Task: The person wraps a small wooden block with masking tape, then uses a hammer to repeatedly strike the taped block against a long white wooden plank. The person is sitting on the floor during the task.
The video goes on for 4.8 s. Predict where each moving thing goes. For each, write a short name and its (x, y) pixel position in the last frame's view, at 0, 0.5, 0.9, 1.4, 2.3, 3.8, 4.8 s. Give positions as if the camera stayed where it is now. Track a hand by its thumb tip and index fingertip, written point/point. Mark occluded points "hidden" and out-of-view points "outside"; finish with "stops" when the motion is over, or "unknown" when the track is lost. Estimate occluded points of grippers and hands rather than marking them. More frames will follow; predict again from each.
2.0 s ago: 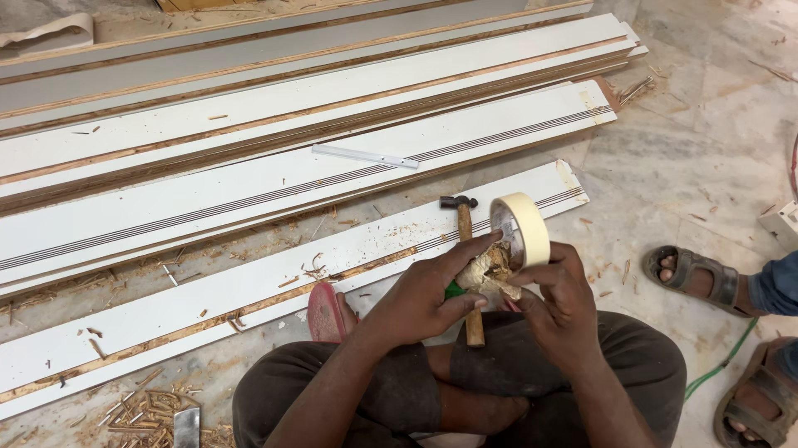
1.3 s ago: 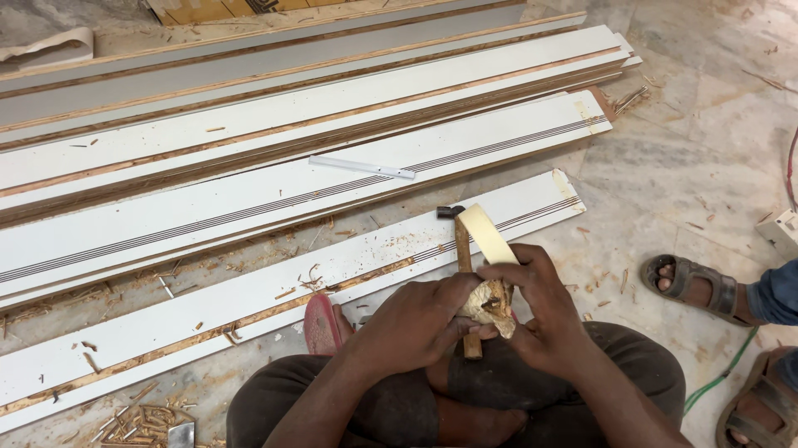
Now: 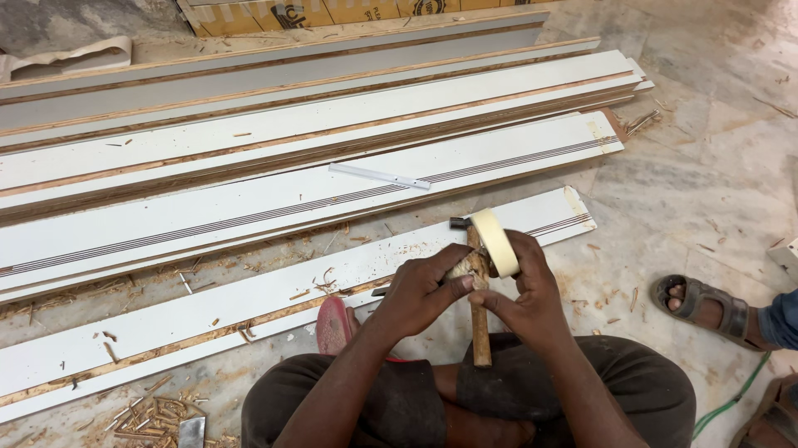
masking tape roll: (494, 243) (507, 246) (502, 251) (534, 242) (431, 218) (446, 222) (439, 220)
green chisel with taped wooden handle end: (460, 270) (471, 279) (466, 270) (434, 238) (386, 233) (417, 248) (423, 252)
left hand: (473, 279)/(475, 255) (484, 291)/(482, 266) (474, 279)/(479, 252) (449, 255)/(441, 216) (415, 234)/(401, 217) (448, 264)/(441, 246) (453, 268)/(442, 253)
right hand: (473, 294)/(495, 239) (490, 269)/(497, 262) (489, 278)/(503, 254) (556, 243)/(532, 238) (446, 266)/(441, 230) (458, 253)/(462, 233) (462, 253)/(466, 241)

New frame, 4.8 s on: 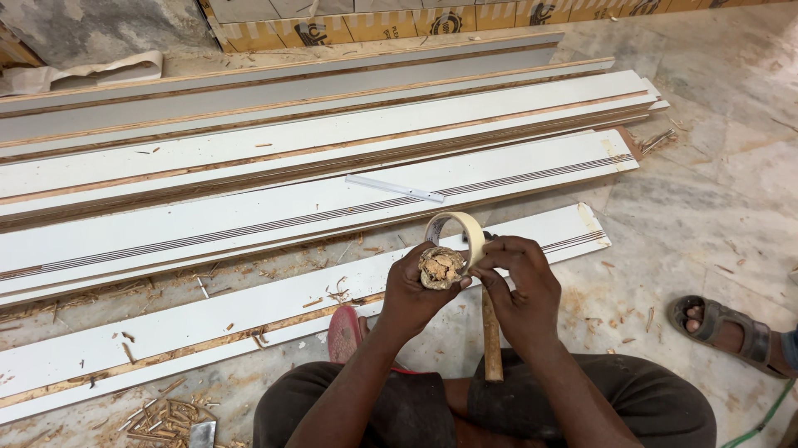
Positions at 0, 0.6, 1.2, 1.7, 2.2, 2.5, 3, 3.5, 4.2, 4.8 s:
masking tape roll: (456, 236) (458, 238) (459, 238) (463, 240) (462, 245) (465, 249) (503, 254) (482, 257) (477, 256) (507, 271)
green chisel with taped wooden handle end: (440, 268) (443, 267) (444, 267) (444, 263) (422, 260) (431, 255) (441, 249) (453, 267) (477, 288) (469, 259)
left hand: (470, 284)/(459, 268) (470, 283)/(461, 266) (471, 284)/(461, 267) (469, 279)/(457, 255) (447, 265)/(436, 248) (460, 269)/(443, 242) (459, 256)/(451, 224) (463, 271)/(468, 250) (478, 307)/(488, 269) (463, 267)/(485, 242)
right hand: (479, 269)/(484, 258) (477, 269)/(483, 257) (485, 270)/(485, 260) (484, 266)/(491, 259) (450, 289)/(474, 245) (482, 263)/(490, 245) (514, 267)/(524, 245) (480, 271)/(481, 245) (495, 276)/(496, 276) (501, 293)/(522, 248)

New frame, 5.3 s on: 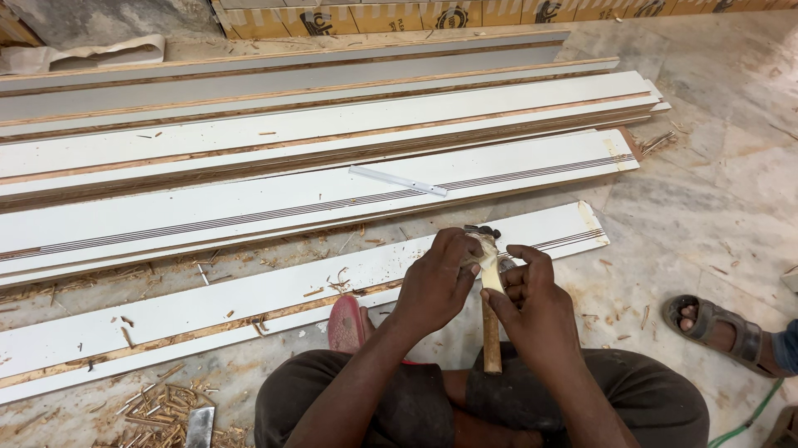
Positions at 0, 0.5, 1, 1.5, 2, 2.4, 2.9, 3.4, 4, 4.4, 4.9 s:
masking tape roll: (497, 277) (494, 280) (496, 281) (524, 271) (535, 296) hidden hidden hidden (532, 288) (539, 274) (535, 274)
green chisel with taped wooden handle end: (474, 251) (472, 251) (469, 255) (463, 251) (462, 262) (465, 276) (474, 268) (487, 274) (482, 257) (500, 264) (499, 284)
left hand: (476, 269)/(474, 250) (473, 257)/(463, 246) (480, 260)/(461, 249) (475, 254)/(457, 239) (468, 249)/(459, 245) (469, 251)/(471, 251) (487, 274)/(481, 248) (483, 257)/(493, 256) (496, 275)/(489, 234) (496, 270)/(496, 250) (490, 267)/(492, 281)
right hand: (487, 294)/(515, 251) (489, 295)/(513, 254) (492, 297)/(511, 263) (498, 296)/(514, 276) (527, 292)/(525, 283) (517, 287)/(515, 279) (520, 289)/(515, 289) (509, 286)/(510, 284) (518, 287)/(537, 274) (514, 297)/(543, 275) (526, 297)/(531, 255)

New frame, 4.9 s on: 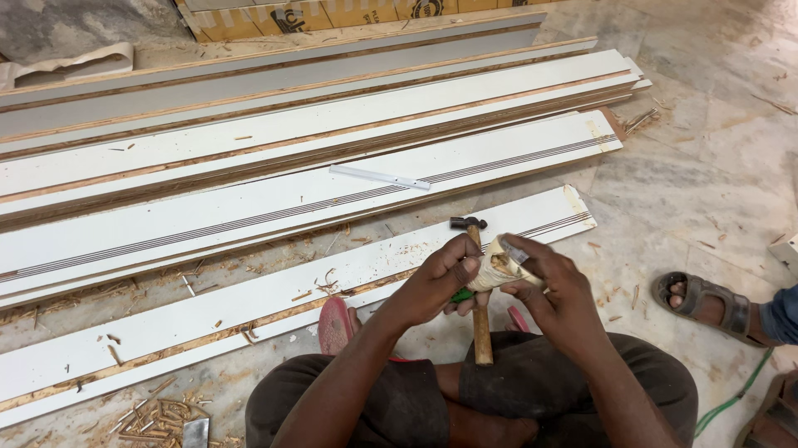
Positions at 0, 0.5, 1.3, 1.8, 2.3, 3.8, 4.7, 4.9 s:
masking tape roll: (519, 263) (524, 281) (512, 282) (503, 283) hidden hidden hidden (508, 246)
green chisel with taped wooden handle end: (483, 275) (489, 265) (488, 262) (478, 253) (500, 266) (502, 262) (498, 275) (486, 262)
left hand: (473, 259)/(476, 272) (482, 256)/(484, 252) (500, 279)/(494, 245) (478, 259)/(472, 245) (489, 264)/(489, 251) (499, 293)/(483, 256) (501, 301)/(488, 282) (485, 274)/(476, 252)
right hand: (511, 286)/(514, 244) (501, 285)/(507, 264) (507, 269)/(507, 244) (510, 280)/(510, 264) (513, 278)/(507, 249) (527, 268)/(514, 261) (522, 279)/(516, 268) (512, 278)/(507, 283)

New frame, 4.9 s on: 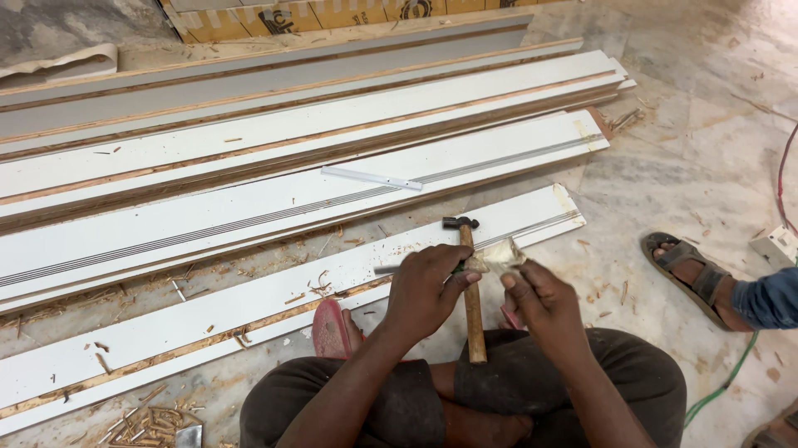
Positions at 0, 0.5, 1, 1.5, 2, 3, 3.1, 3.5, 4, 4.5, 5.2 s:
masking tape roll: (501, 245) (501, 262) (501, 281) (500, 280) (503, 285) (502, 287) (501, 287) hidden hidden hidden (503, 290)
green chisel with taped wooden handle end: (480, 261) (490, 264) (487, 252) (492, 256) (481, 256) (486, 256) (486, 256) (490, 266) (489, 264) (493, 278) (493, 263)
left hand: (479, 274)/(470, 251) (474, 264)/(480, 277) (482, 269)/(477, 250) (473, 265)/(478, 256) (461, 259)/(469, 246) (484, 268)/(473, 257) (486, 269)/(473, 260) (488, 280)/(480, 276) (486, 289)/(472, 268) (473, 278)/(476, 299) (481, 277)/(472, 263)
right hand: (505, 277)/(501, 282) (505, 276)/(503, 246) (515, 260)/(510, 250) (509, 259)/(505, 242) (507, 259)/(507, 244) (503, 265)/(502, 240) (503, 267)/(502, 240) (507, 280)/(513, 246) (505, 267)/(503, 248) (507, 293)/(503, 254) (518, 271)/(512, 268)

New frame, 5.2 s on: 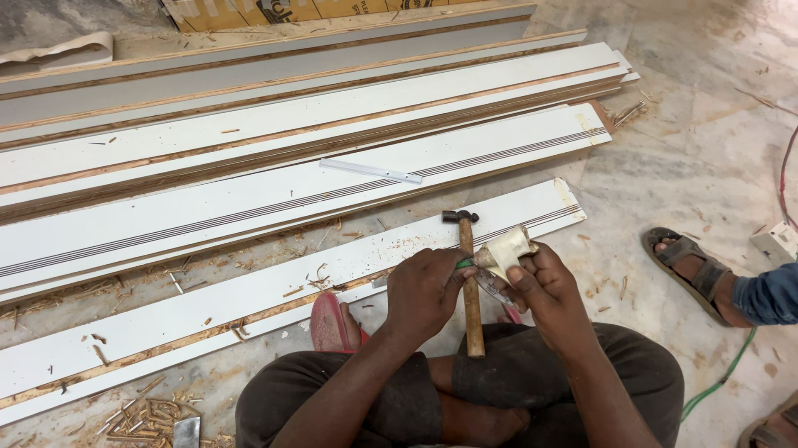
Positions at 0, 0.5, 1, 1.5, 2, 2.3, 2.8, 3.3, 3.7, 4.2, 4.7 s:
masking tape roll: (497, 284) (496, 275) (501, 285) (496, 283) (507, 272) (489, 245) (500, 284) (499, 288) (499, 290) (502, 276) (505, 238)
green chisel with taped wooden handle end: (487, 256) (487, 252) (488, 257) (488, 248) (487, 250) (498, 269) (494, 250) (498, 257) (497, 257) (499, 246) (507, 254)
left hand: (475, 270)/(467, 257) (468, 262)/(460, 258) (481, 287)/(464, 258) (476, 277)/(460, 226) (471, 270)/(461, 247) (474, 274)/(477, 286) (477, 282)/(470, 247) (477, 278)/(475, 268) (483, 280)/(462, 249) (472, 274)/(475, 234) (486, 281)/(487, 272)
right hand: (513, 265)/(506, 261) (502, 272)/(500, 259) (502, 266)/(497, 251) (508, 263)/(502, 254) (500, 272)/(495, 263) (504, 279)/(500, 244) (507, 258)/(496, 248) (505, 266)/(489, 250) (508, 267)/(492, 262) (505, 262)/(497, 264) (512, 263)/(515, 239)

